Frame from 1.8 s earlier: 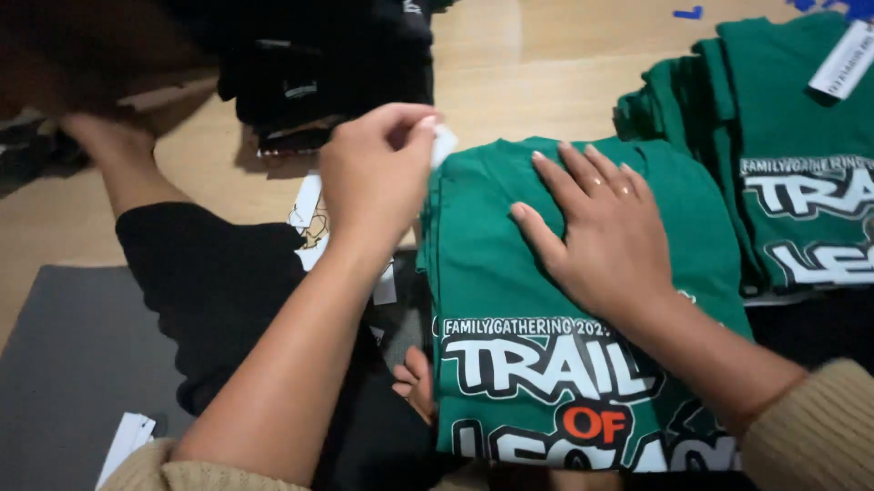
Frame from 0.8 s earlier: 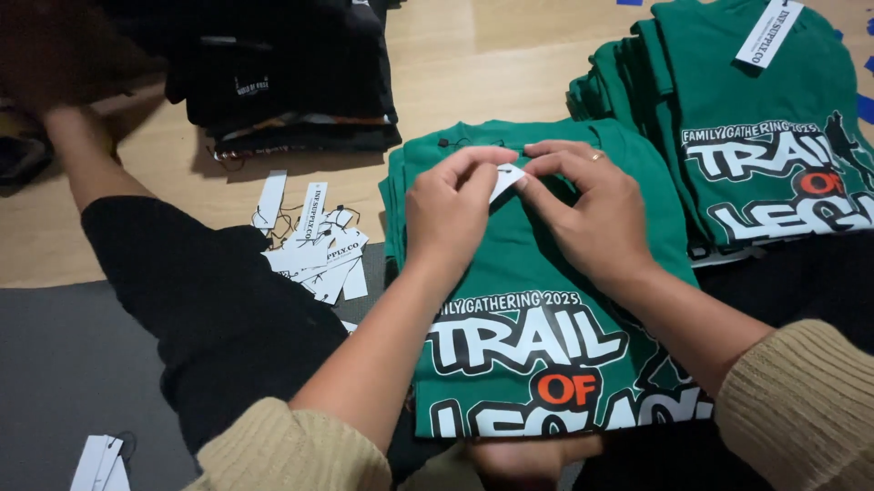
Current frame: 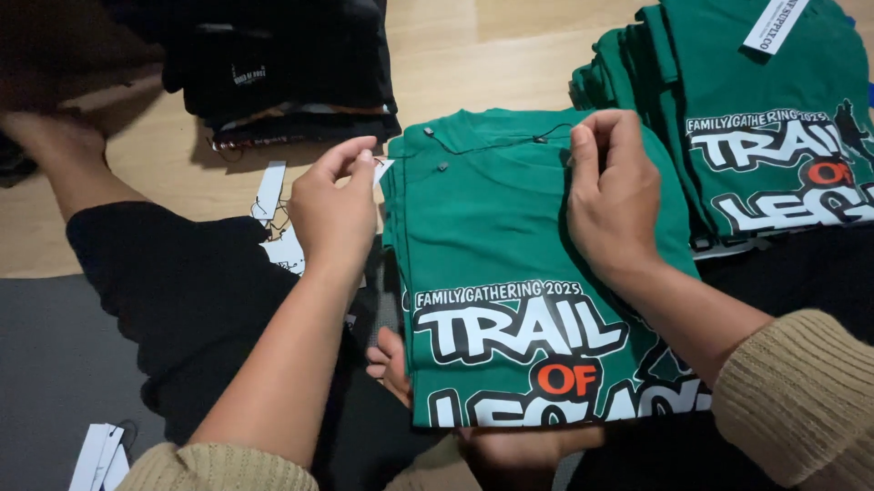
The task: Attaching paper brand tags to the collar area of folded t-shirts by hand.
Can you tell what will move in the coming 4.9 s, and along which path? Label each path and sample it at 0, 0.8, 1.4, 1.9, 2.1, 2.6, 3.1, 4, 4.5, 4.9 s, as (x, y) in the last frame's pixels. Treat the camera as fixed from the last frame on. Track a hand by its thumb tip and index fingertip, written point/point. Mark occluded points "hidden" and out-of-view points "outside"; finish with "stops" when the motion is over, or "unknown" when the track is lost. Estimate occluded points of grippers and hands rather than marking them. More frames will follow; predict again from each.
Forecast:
white paper brand tag with black string: (378, 170) (320, 183) (481, 158) (539, 222) (480, 203) (421, 203) (423, 202) (422, 192) stops
left hand: (364, 161)/(372, 144) (299, 170)/(306, 152) (470, 133)/(447, 57) (517, 203)/(538, 120) (468, 184)/(464, 130) (368, 192)/(375, 179) (642, 142)/(653, 115) (760, 236)/(833, 194) (769, 248)/(812, 243) (792, 278)/(787, 268)
right hand: (581, 129)/(580, 137) (560, 135)/(559, 134) (547, 105)/(511, 123) (593, 109)/(581, 108) (605, 106)/(597, 103) (562, 116)/(549, 115) (485, 182)/(476, 143) (491, 159)/(488, 146) (493, 156)/(489, 143) (496, 157)/(495, 146)

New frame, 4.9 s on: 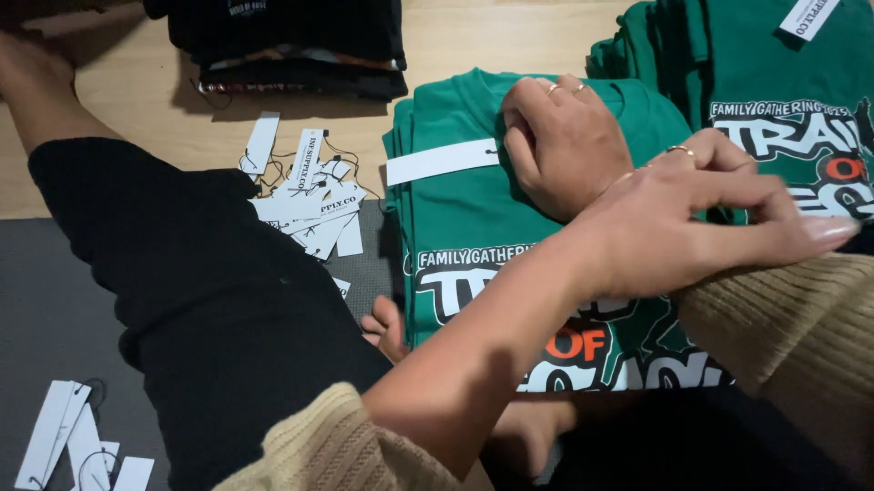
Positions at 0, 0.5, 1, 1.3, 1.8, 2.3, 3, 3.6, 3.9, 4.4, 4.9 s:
white paper brand tag with black string: (441, 161) (444, 155) (421, 163) (401, 167) (417, 165) (404, 159) (398, 160) (394, 160) (393, 161) hidden hidden
left hand: (807, 246)/(794, 246) (644, 174)/(618, 187) (540, 75)/(532, 89) (538, 105)/(536, 123) (536, 123)/(539, 107) (557, 126)/(540, 142) (493, 72)/(488, 78) (541, 87)/(532, 89) (537, 92)/(531, 92) (548, 98)/(541, 99) (534, 96)/(537, 95)
right hand: (515, 128)/(515, 116) (539, 95)/(534, 90) (556, 67)/(538, 58) (551, 84)/(537, 75) (535, 136)/(528, 123) (559, 128)/(548, 114) (549, 111)/(558, 91) (556, 85)/(563, 92) (557, 104)/(554, 104) (550, 106)/(562, 108) (558, 111)/(562, 104)

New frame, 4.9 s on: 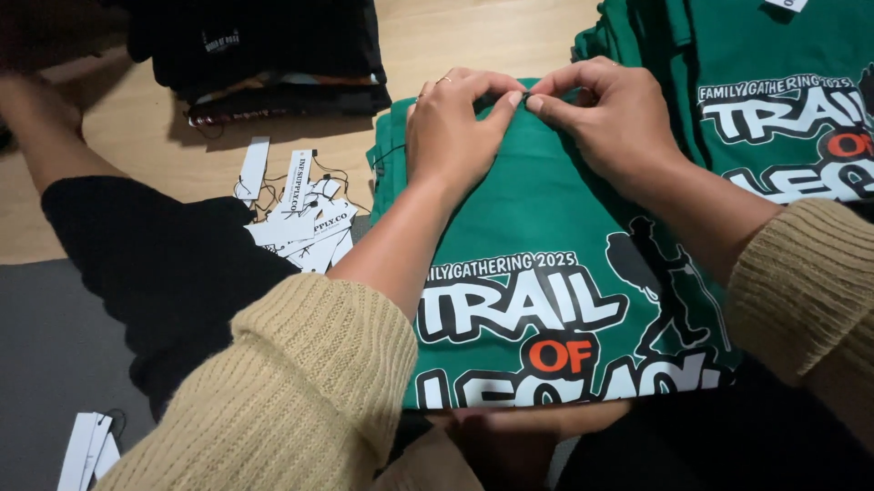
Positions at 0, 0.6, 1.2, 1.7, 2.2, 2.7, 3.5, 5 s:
right hand: (537, 110)/(541, 103) (532, 105)/(537, 96) (537, 98)/(542, 98) (529, 97)/(537, 93) (541, 104)/(544, 97) (536, 88)/(549, 93) (536, 91)/(545, 95) (543, 92)/(549, 91)

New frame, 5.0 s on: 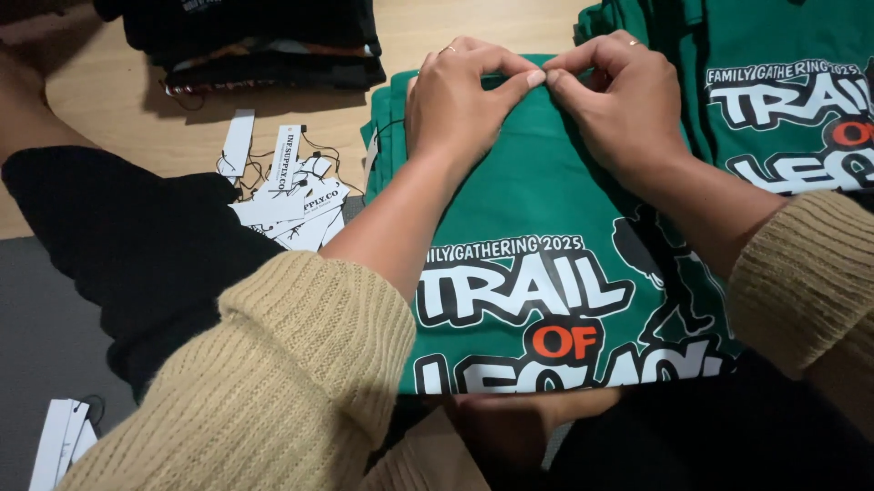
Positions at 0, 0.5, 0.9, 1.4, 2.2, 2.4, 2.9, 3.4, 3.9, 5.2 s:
white paper brand tag with black string: (371, 153) (371, 153) (372, 151) (371, 150) (372, 153) (373, 152) (373, 151) (372, 153) (372, 152) (414, 63)
right hand: (552, 77)/(558, 78) (549, 79)/(550, 76) (546, 79)/(551, 75) (546, 80)/(556, 83) (547, 86)/(548, 74) (545, 80)/(552, 82) (547, 77)/(555, 77) (542, 80)/(544, 76) (547, 78)/(558, 78) (637, 32)/(642, 39)

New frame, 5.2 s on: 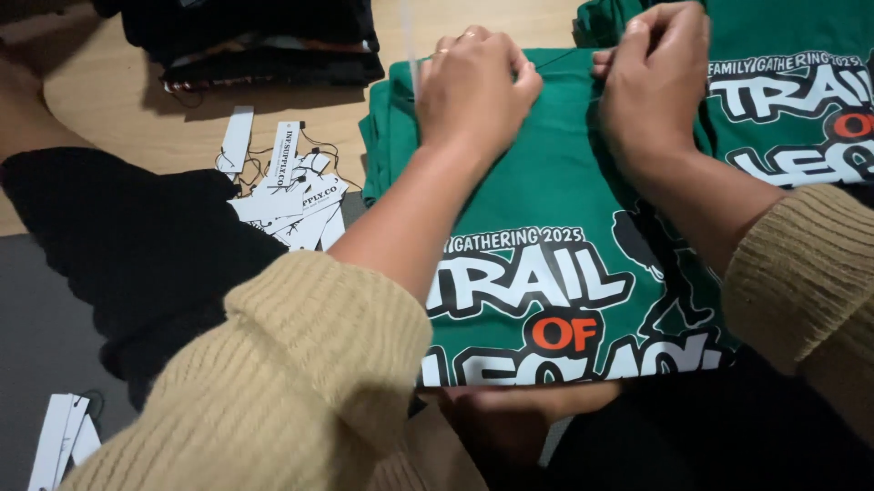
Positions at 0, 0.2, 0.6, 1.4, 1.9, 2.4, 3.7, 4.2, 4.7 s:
white paper brand tag with black string: (411, 55) (388, 56) (417, 97) (561, 108) (560, 107) (558, 111) (553, 107) (549, 127) (543, 118)
left hand: (522, 67)/(510, 75) (514, 63)/(510, 59) (523, 66)/(502, 56) (526, 50)/(527, 62) (490, 49)/(494, 39) (589, 89)/(526, 95) (522, 95)/(539, 64) (536, 94)/(551, 80) (530, 84)/(545, 74)
right hand: (638, 20)/(643, 26) (658, 23)/(664, 25) (703, 78)/(701, 68) (576, 64)/(583, 68) (570, 66)/(582, 75) (572, 73)/(572, 69) (587, 59)/(597, 59) (573, 99)/(582, 104) (588, 124)/(597, 118)

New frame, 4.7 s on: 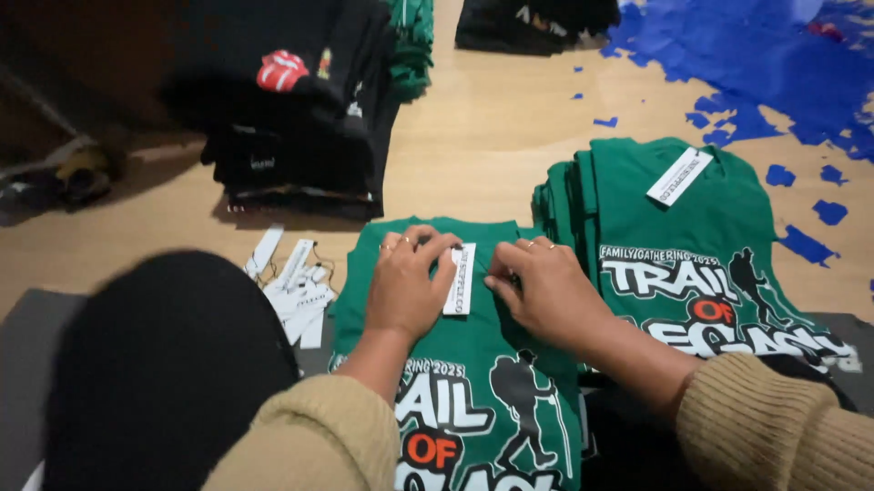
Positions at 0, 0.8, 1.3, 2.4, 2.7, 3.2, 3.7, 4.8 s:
white paper brand tag with black string: (460, 280) (449, 278) stops
left hand: (446, 255)/(459, 246) (428, 258)/(436, 252) (425, 266)/(433, 258) (427, 279)/(429, 243) (430, 276)/(420, 228) (432, 271)/(429, 235) (433, 273)/(438, 255) (417, 260)/(427, 247)
right hand: (496, 283)/(502, 279) (465, 316)/(469, 306) (467, 311)/(512, 287) (463, 289)/(454, 263) (460, 292)/(458, 276) (453, 292)/(468, 287) (461, 309)/(464, 304) (459, 262)/(463, 242)

